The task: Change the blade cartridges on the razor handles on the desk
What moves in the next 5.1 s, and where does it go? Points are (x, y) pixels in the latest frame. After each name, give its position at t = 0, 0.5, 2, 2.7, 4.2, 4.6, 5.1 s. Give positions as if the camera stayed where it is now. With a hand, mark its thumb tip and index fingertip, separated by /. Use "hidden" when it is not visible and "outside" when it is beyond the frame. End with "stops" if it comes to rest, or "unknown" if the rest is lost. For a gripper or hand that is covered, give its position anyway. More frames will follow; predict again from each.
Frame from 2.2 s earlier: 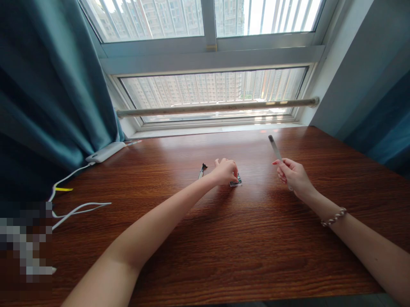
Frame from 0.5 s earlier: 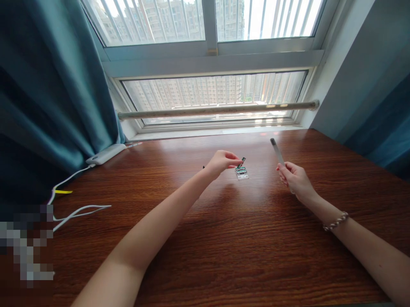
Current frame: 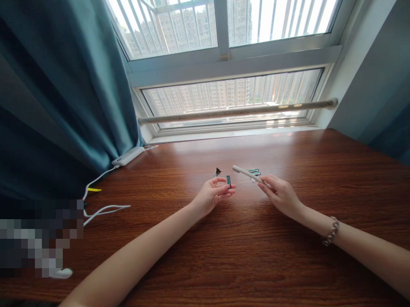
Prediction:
white cleaning brush with dark bristles: (249, 175) (245, 187) (247, 186) (246, 185) (246, 188) (243, 192) (247, 186)
black and green blade cartridge: (229, 182) (229, 188) (232, 191) (229, 189) (226, 187) (224, 187) (227, 188)
left hand: (229, 186)/(227, 182) (230, 194)/(230, 182) stops
right hand: (261, 185)/(257, 183) (260, 194)/(256, 193) (259, 194)/(257, 191) (261, 192)/(255, 186) (261, 194)/(255, 189) (260, 197)/(254, 191) (261, 193)/(256, 188)

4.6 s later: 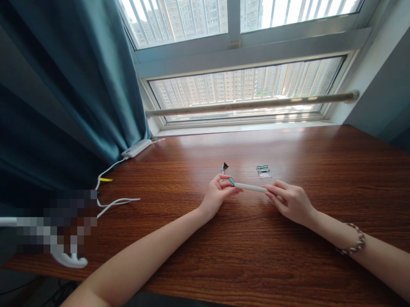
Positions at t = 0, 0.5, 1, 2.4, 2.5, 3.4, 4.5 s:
black and green blade cartridge: (232, 182) (235, 183) (238, 187) (234, 181) (236, 182) (239, 187) (238, 186)
left hand: (238, 188)/(230, 181) (240, 191)/(235, 178) (241, 195)/(238, 180) (237, 190)/(234, 176) (238, 191)/(235, 176) (241, 197)/(238, 180) (240, 195)/(240, 185)

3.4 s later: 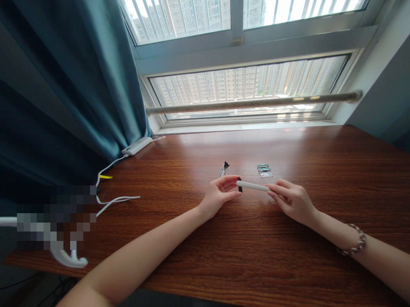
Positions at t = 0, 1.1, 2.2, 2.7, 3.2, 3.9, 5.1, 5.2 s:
left hand: (241, 196)/(239, 179) (241, 194)/(241, 184) (240, 193)/(239, 175) (242, 195)/(238, 173) (243, 196)/(239, 176) (243, 194)/(246, 189) (242, 197)/(239, 174) (243, 199)/(239, 175)

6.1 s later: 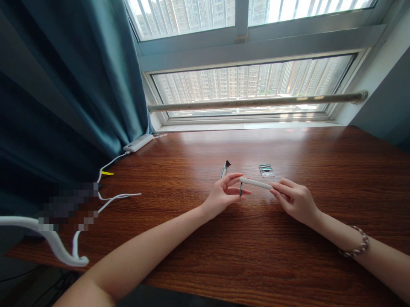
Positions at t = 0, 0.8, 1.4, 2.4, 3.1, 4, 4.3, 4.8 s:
white cleaning brush with dark bristles: (258, 183) (257, 185) (258, 183) (258, 184) (257, 182) (257, 188) (255, 192) (256, 188)
left hand: (246, 199)/(244, 177) (248, 204)/(248, 185) (248, 201)/(248, 181) (245, 195)/(243, 179) (244, 192)/(240, 179) (242, 191)/(237, 180) (245, 201)/(241, 186) (243, 194)/(238, 181)
right hand: (273, 192)/(268, 187) (274, 193)/(268, 188) (274, 192)/(268, 186) (274, 192)/(269, 188) (273, 191)/(266, 186) (274, 197)/(265, 190) (272, 201)/(263, 192) (273, 196)/(263, 189)

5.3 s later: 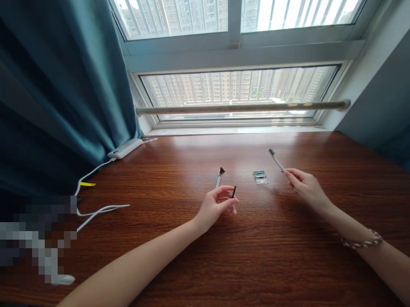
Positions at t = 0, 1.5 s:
black and green blade cartridge: (234, 192) (272, 174)
left hand: (237, 201)/(235, 191) (276, 188)/(269, 187)
right hand: (288, 174)/(283, 174) (273, 170)/(268, 170)

